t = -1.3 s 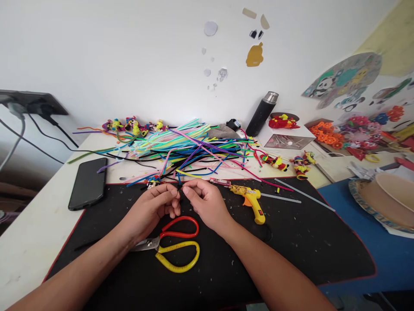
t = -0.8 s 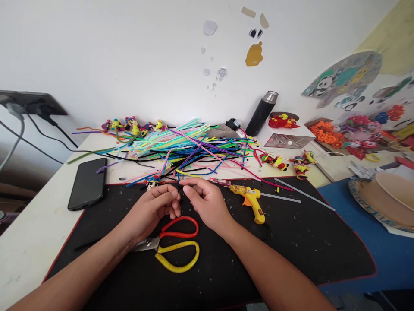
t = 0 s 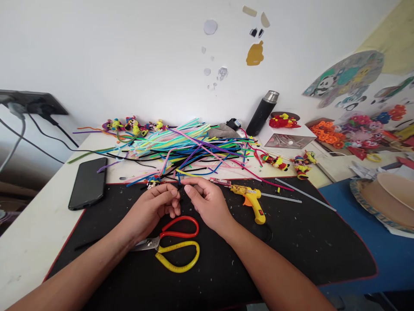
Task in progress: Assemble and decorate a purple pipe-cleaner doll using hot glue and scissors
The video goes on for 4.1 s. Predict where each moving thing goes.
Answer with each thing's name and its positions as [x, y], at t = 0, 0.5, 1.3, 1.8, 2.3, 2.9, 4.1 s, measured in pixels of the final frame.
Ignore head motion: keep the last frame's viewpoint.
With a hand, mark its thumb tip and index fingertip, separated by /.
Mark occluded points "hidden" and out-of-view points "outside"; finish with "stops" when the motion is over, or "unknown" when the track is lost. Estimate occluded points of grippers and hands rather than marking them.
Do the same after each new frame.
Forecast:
small black pipe-cleaner piece: [180, 187] [180, 188] [180, 188] [180, 187] [179, 189] [180, 191] [141, 163]
left hand: [182, 192]/[178, 199] [182, 192]/[178, 199] [183, 192]/[179, 200] [181, 190]/[178, 196] [182, 189]/[179, 199] [183, 191]/[179, 201] [144, 165]/[145, 171]
right hand: [185, 187]/[180, 185] [185, 187]/[180, 185] [185, 187]/[180, 185] [184, 186]/[182, 188] [182, 192]/[180, 192] [184, 193]/[184, 197] [186, 184]/[189, 189]

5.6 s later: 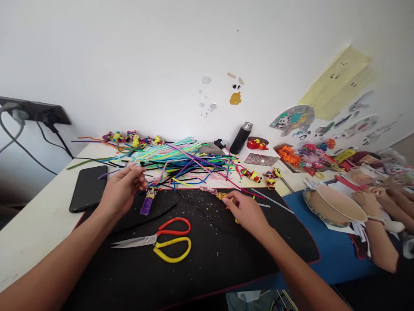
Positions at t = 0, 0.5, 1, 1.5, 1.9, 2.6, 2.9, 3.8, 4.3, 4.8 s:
yellow hot glue gun: [228, 200] [233, 203] [241, 199] [210, 191] [189, 186] [178, 179] [178, 183] [181, 192] [178, 194] [178, 195]
small black pipe-cleaner piece: [142, 164] [144, 166] [144, 168] [136, 195] [140, 205] [147, 205] hidden hidden hidden hidden
left hand: [146, 168]/[144, 173] [148, 170]/[145, 174] [148, 172]/[144, 178] [137, 198]/[135, 208] [140, 206]/[136, 216] [144, 205]/[141, 218] [144, 211]/[145, 218] [143, 218]/[149, 218] [142, 218]/[150, 216] [140, 219]/[147, 218]
right hand: [224, 199]/[226, 203] [231, 205]/[239, 211] [239, 194]/[242, 205] [209, 191]/[211, 204] [187, 188]/[189, 198] [176, 181]/[173, 189] [177, 187]/[174, 196] [175, 198]/[184, 212] [173, 200]/[179, 211] [174, 201]/[178, 213]

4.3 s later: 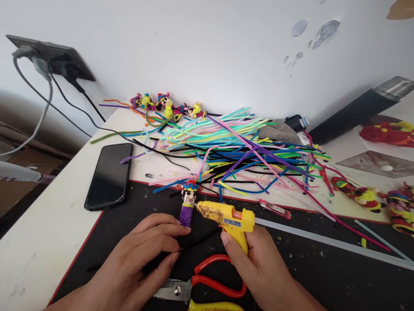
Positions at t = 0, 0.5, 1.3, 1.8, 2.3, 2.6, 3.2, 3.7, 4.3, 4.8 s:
yellow hot glue gun: [232, 223] [231, 223] [231, 223] [231, 222] [230, 222] [229, 222] [230, 222] [231, 216] [294, 256] [299, 257]
small black pipe-cleaner piece: hidden hidden hidden hidden hidden hidden hidden hidden [175, 243] [206, 299]
left hand: [171, 252]/[183, 256] [168, 251]/[179, 257] [169, 250]/[179, 256] [169, 250]/[179, 256] [169, 251]/[180, 256] [169, 249]/[180, 255] [169, 249]/[180, 254] [171, 250]/[179, 255] [173, 256]/[172, 256] outside
right hand: [221, 231]/[231, 253] [222, 231]/[226, 252] [222, 231]/[225, 250] [224, 232]/[230, 254] [222, 233]/[231, 256] [221, 232]/[235, 257] [222, 232]/[232, 254] [223, 229]/[235, 252] [303, 270]/[284, 276] [313, 268]/[324, 292]

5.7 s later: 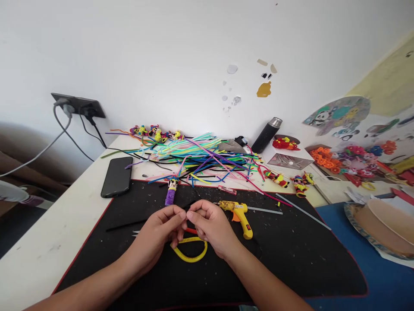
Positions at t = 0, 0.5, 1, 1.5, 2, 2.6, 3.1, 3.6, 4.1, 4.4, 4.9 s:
small black pipe-cleaner piece: [186, 210] [186, 212] [189, 206] [180, 204] [181, 200] [178, 194] [178, 187] [173, 189] stops
left hand: [192, 212]/[186, 225] [192, 217]/[184, 230] [175, 201]/[170, 205] [161, 183]/[177, 169] [161, 182]/[184, 187] [169, 185]/[180, 185] [167, 187]/[181, 182] [169, 182]/[179, 180] [170, 180]/[178, 181] [170, 179]/[179, 180] [171, 186]/[178, 184]
right hand: [185, 212]/[190, 214] [185, 212]/[189, 216] [187, 207]/[190, 212] [179, 205]/[184, 210] [179, 202]/[183, 207] [177, 193]/[183, 199] [176, 187]/[182, 191] [173, 190]/[176, 192] stops

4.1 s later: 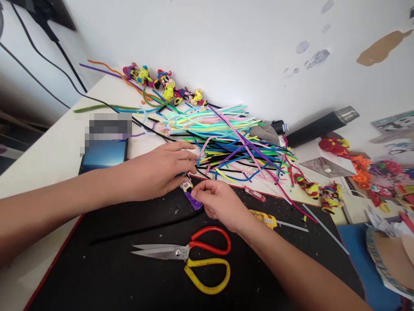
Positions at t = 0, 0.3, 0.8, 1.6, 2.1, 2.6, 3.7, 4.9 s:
left hand: [188, 176]/[198, 177] [189, 175]/[199, 177] [188, 184]/[197, 182] [188, 182]/[199, 181] [188, 185]/[195, 184] [188, 185]/[194, 186] [190, 179]/[199, 178] [189, 184]/[196, 182]

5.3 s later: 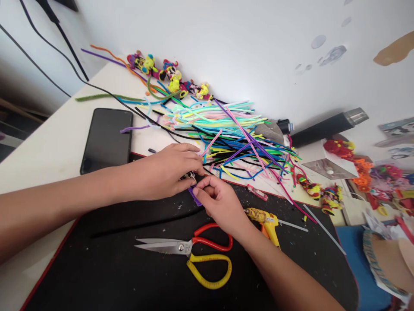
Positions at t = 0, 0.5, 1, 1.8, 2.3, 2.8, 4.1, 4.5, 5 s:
left hand: [193, 180]/[201, 179] [194, 180]/[204, 178] [193, 182]/[203, 181] [190, 179]/[204, 180] [190, 178]/[200, 183] [195, 179]/[202, 182] [182, 202]/[197, 194] [183, 202]/[198, 195] [187, 220]/[195, 211]
right hand: [192, 190]/[198, 193] [193, 191]/[199, 192] [193, 189]/[199, 191] [193, 190]/[199, 192] [194, 189]/[199, 191] [193, 190]/[199, 193] [211, 210]/[206, 212] [210, 219]/[206, 222] [220, 221]/[213, 224]

